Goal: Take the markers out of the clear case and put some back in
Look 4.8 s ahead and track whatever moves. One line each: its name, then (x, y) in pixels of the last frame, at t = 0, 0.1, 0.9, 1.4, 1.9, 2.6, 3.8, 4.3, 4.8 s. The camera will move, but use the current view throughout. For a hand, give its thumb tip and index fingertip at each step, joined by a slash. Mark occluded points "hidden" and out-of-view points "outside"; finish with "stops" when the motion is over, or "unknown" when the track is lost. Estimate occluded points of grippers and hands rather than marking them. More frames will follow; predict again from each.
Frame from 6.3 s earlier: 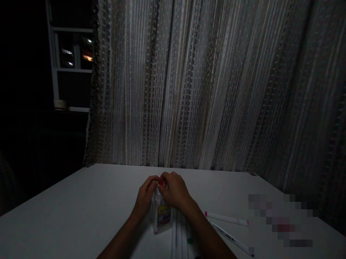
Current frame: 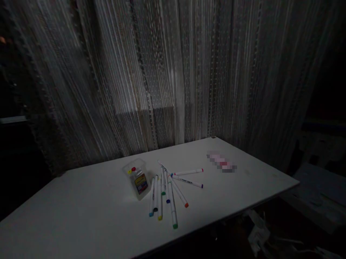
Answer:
white marker with red cap: (134, 170) (134, 170) (134, 170) (134, 170) (139, 175) (133, 166) hidden hidden hidden

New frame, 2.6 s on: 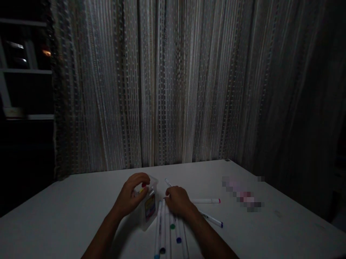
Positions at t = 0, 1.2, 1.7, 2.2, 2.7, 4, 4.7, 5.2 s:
left hand: (148, 185)/(149, 184) (135, 184)/(140, 185) (140, 187)/(142, 187) (136, 187)/(139, 180) stops
right hand: (168, 197)/(167, 195) (168, 204)/(165, 201) (168, 204)/(165, 201) (167, 205)/(164, 203) stops

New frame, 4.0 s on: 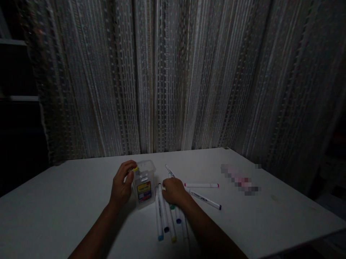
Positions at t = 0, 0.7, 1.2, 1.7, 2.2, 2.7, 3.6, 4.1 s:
left hand: (132, 171)/(137, 168) (132, 171)/(137, 167) (132, 171)/(137, 167) (133, 166)/(135, 159) (138, 169)/(141, 166) (137, 170)/(139, 164) (137, 171)/(141, 166) (137, 171)/(142, 167)

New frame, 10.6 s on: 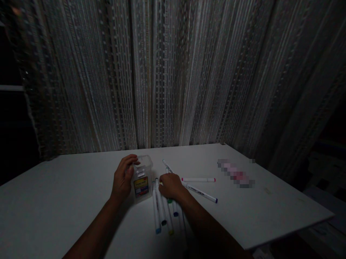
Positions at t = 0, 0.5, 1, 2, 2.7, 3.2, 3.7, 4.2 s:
clear plastic marker case: (142, 180) (142, 180) (142, 180) (142, 180) (139, 179) (138, 181) (138, 181) (137, 186)
white marker with yellow cap: (167, 211) (167, 211) (167, 211) (169, 210) (167, 143) (139, 162) stops
left hand: (132, 166)/(138, 161) (132, 166)/(138, 161) (132, 166)/(138, 161) (132, 166)/(138, 160) (132, 164)/(136, 155) stops
right hand: (162, 184)/(161, 182) (161, 184)/(161, 183) (161, 184)/(161, 182) (162, 183)/(163, 181) (177, 129)/(179, 129) (137, 154)/(135, 155) (138, 149)/(136, 149) (136, 157)/(134, 160)

